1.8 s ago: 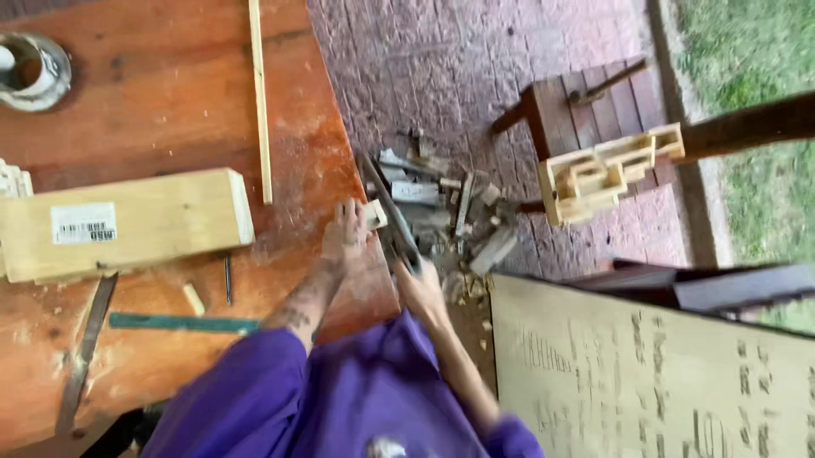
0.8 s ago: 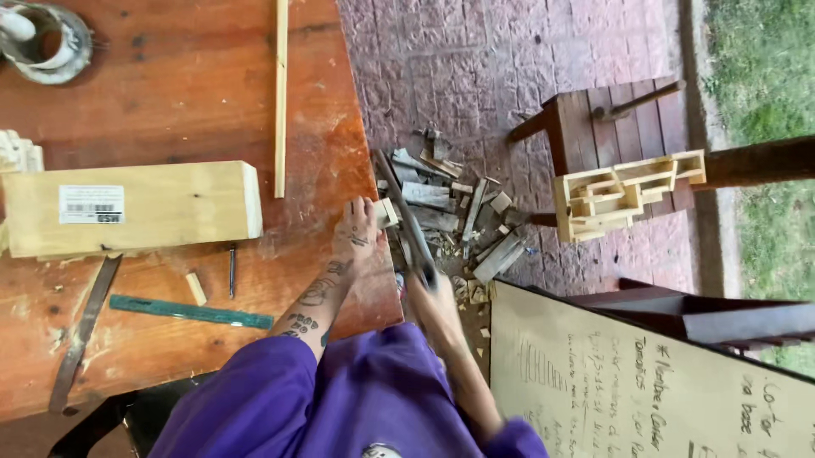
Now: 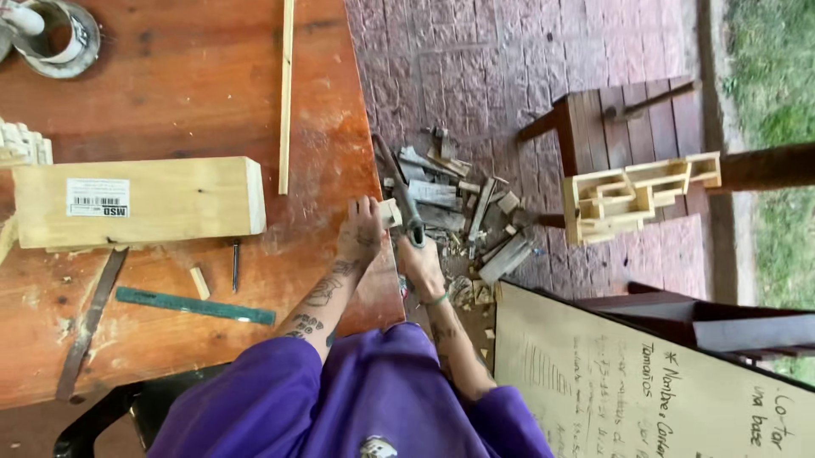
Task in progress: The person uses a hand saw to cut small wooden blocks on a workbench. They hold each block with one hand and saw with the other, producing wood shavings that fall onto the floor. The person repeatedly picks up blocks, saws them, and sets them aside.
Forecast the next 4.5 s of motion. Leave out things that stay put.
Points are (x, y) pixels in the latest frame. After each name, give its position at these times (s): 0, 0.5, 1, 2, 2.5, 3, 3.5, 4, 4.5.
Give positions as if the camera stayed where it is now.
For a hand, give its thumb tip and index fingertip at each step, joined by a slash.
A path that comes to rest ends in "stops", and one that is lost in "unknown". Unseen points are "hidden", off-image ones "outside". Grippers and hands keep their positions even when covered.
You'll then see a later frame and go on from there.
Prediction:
metal hacksaw: (401, 191) (397, 206) (404, 222) (412, 219) (395, 211) (398, 207) (401, 232) (412, 275) (419, 242)
small pale wooden block: (388, 214) (382, 213) (384, 218) (396, 239) (393, 235) (391, 231) (391, 233) (393, 232) (395, 214)
left hand: (382, 239)/(369, 206) (384, 239)/(371, 206) (380, 241)/(369, 209) (385, 245)/(382, 229) (380, 210)/(381, 207) (381, 210)/(382, 201) (380, 199)/(378, 208) (373, 207)/(377, 209) (371, 199)/(378, 196)
right hand: (402, 253)/(400, 272) (401, 262)/(404, 276) (401, 275)/(406, 292) (401, 276)/(398, 287) (391, 266)/(402, 282) (400, 260)/(402, 276) (392, 298)/(393, 306) (405, 349)/(408, 356) (416, 330)/(422, 343)

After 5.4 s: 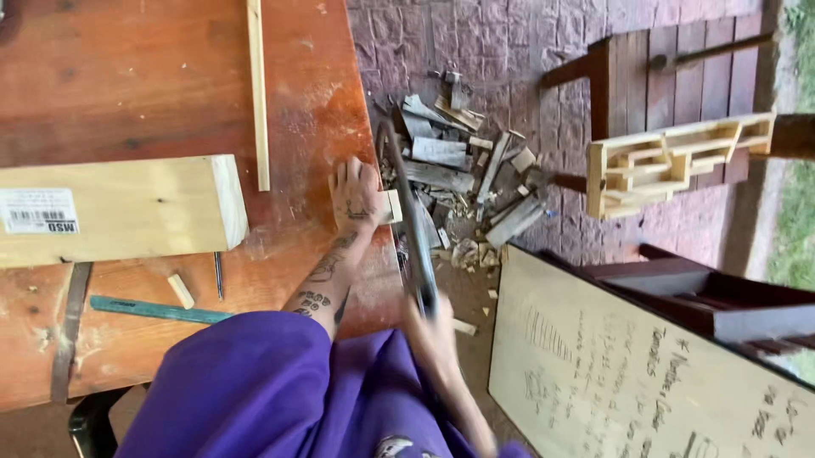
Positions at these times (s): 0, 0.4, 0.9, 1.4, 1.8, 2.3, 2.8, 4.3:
metal hacksaw: (410, 219) (411, 219) (416, 240) (425, 248) (420, 235) (408, 203) (408, 201) (403, 181)
right hand: (410, 292)/(414, 306) (406, 294)/(411, 308) (408, 316)/(420, 337) (408, 335)/(414, 345) (405, 311)/(405, 327) (403, 289)/(404, 293) (406, 275)/(411, 293) (402, 260)/(410, 279)

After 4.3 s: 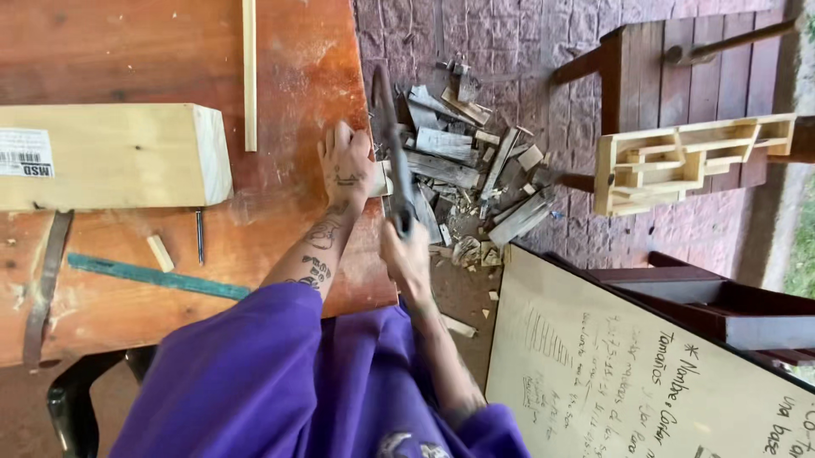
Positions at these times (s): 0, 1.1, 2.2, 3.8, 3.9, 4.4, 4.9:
metal hacksaw: (395, 153) (386, 149) (392, 165) (537, 69) (581, 164) (422, 215) (405, 180)
small pale wooden block: (379, 178) (377, 185) (378, 182) (353, 333) (358, 394) (399, 212) (390, 192)
left hand: (369, 151)/(359, 155) (365, 152)/(357, 164) (367, 149)/(356, 160) (276, 349)/(337, 265) unknown
right hand: (390, 238)/(397, 258) (383, 228)/(387, 244) (371, 239)/(373, 247) (484, 379)/(497, 382) outside (415, 311)/(424, 342) (399, 250)/(402, 274)

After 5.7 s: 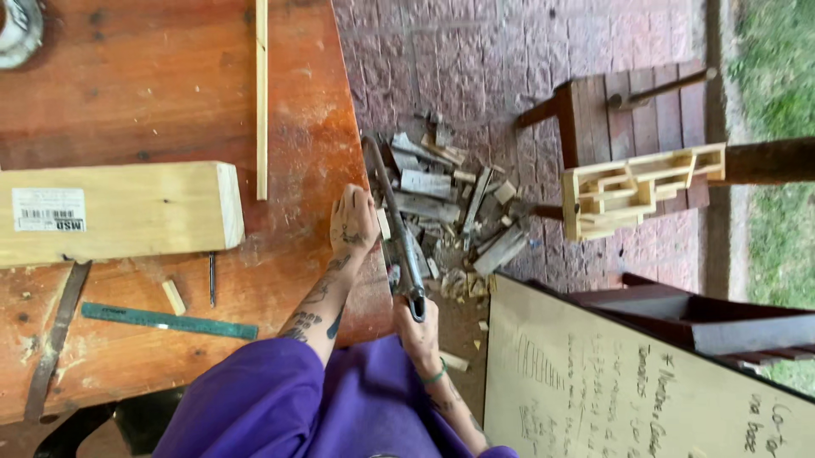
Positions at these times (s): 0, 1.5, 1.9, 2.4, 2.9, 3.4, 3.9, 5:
metal hacksaw: (397, 229) (401, 236) (397, 244) (403, 238) (391, 248) (408, 268) (403, 251) (392, 223)
small pale wooden block: (381, 225) (393, 240) (382, 232) (388, 237) (376, 231) (381, 232) stops
left hand: (364, 203)/(367, 208) (372, 241)/(372, 233) (375, 236)/(371, 225) (378, 241)/(371, 231) (362, 230)/(359, 228) (367, 235)/(363, 226) (367, 249)/(358, 230) (375, 209)/(376, 213)
right hand: (396, 298)/(405, 320) (396, 280)/(401, 307) (397, 289)/(409, 312) (397, 286)/(409, 307) (392, 298)/(389, 303) (405, 340)/(407, 356) (404, 321)/(407, 337) (388, 290)/(388, 305)

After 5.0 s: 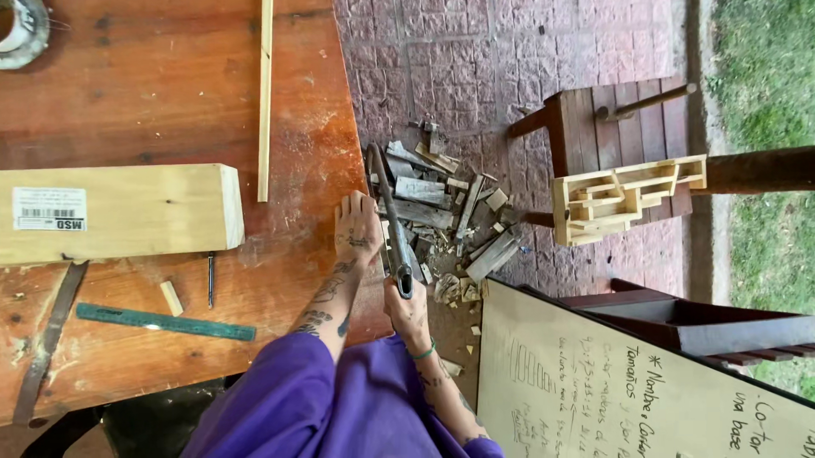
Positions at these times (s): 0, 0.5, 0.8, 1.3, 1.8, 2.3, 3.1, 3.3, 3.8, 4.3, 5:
metal hacksaw: (392, 220) (392, 222) (386, 212) (399, 239) (417, 254) (385, 193) (394, 219) (399, 238) (394, 196) (378, 185) (391, 225)
left hand: (375, 207)/(375, 210) (373, 217)/(371, 212) (371, 212)/(370, 213) (375, 206)/(373, 214) (371, 200)/(369, 209) (371, 207)/(370, 210) (375, 214)/(369, 217) (370, 202)/(368, 212) (360, 199)/(365, 213) (356, 187)/(357, 191) (361, 185)/(347, 184)
right hand: (387, 287)/(388, 301) (396, 286)/(399, 301) (385, 287)/(394, 301) (395, 294)/(403, 308) (413, 333)/(416, 347) (392, 260)/(393, 271) (393, 269)/(394, 280) (401, 290)/(404, 301) (391, 254)/(393, 268) (384, 250)/(386, 263) (390, 285)/(387, 291)

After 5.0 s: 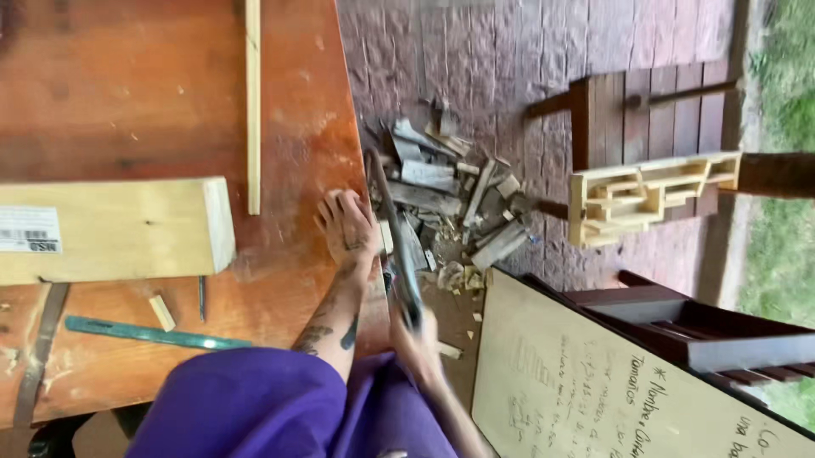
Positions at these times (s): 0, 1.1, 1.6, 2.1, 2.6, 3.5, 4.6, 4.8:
metal hacksaw: (396, 239) (404, 212) (436, 252) (605, 352) outside (429, 319) (404, 277) (421, 342)
small pale wooden block: (385, 238) (379, 249) (407, 264) (461, 374) (454, 396) (381, 265) (384, 261) (386, 254)
left hand: (364, 190)/(349, 187) (389, 266)/(372, 236) (410, 280)/(392, 248) (457, 418)/(466, 398) (456, 445)/(466, 418) (370, 280)/(369, 252) (379, 281)/(375, 252) (377, 271)/(370, 247)
right hand: (392, 306)/(388, 313) (393, 283)/(394, 298) (422, 346)/(424, 357) outside outside (421, 401)/(429, 424) (403, 335)/(405, 348) (417, 413)/(424, 442)

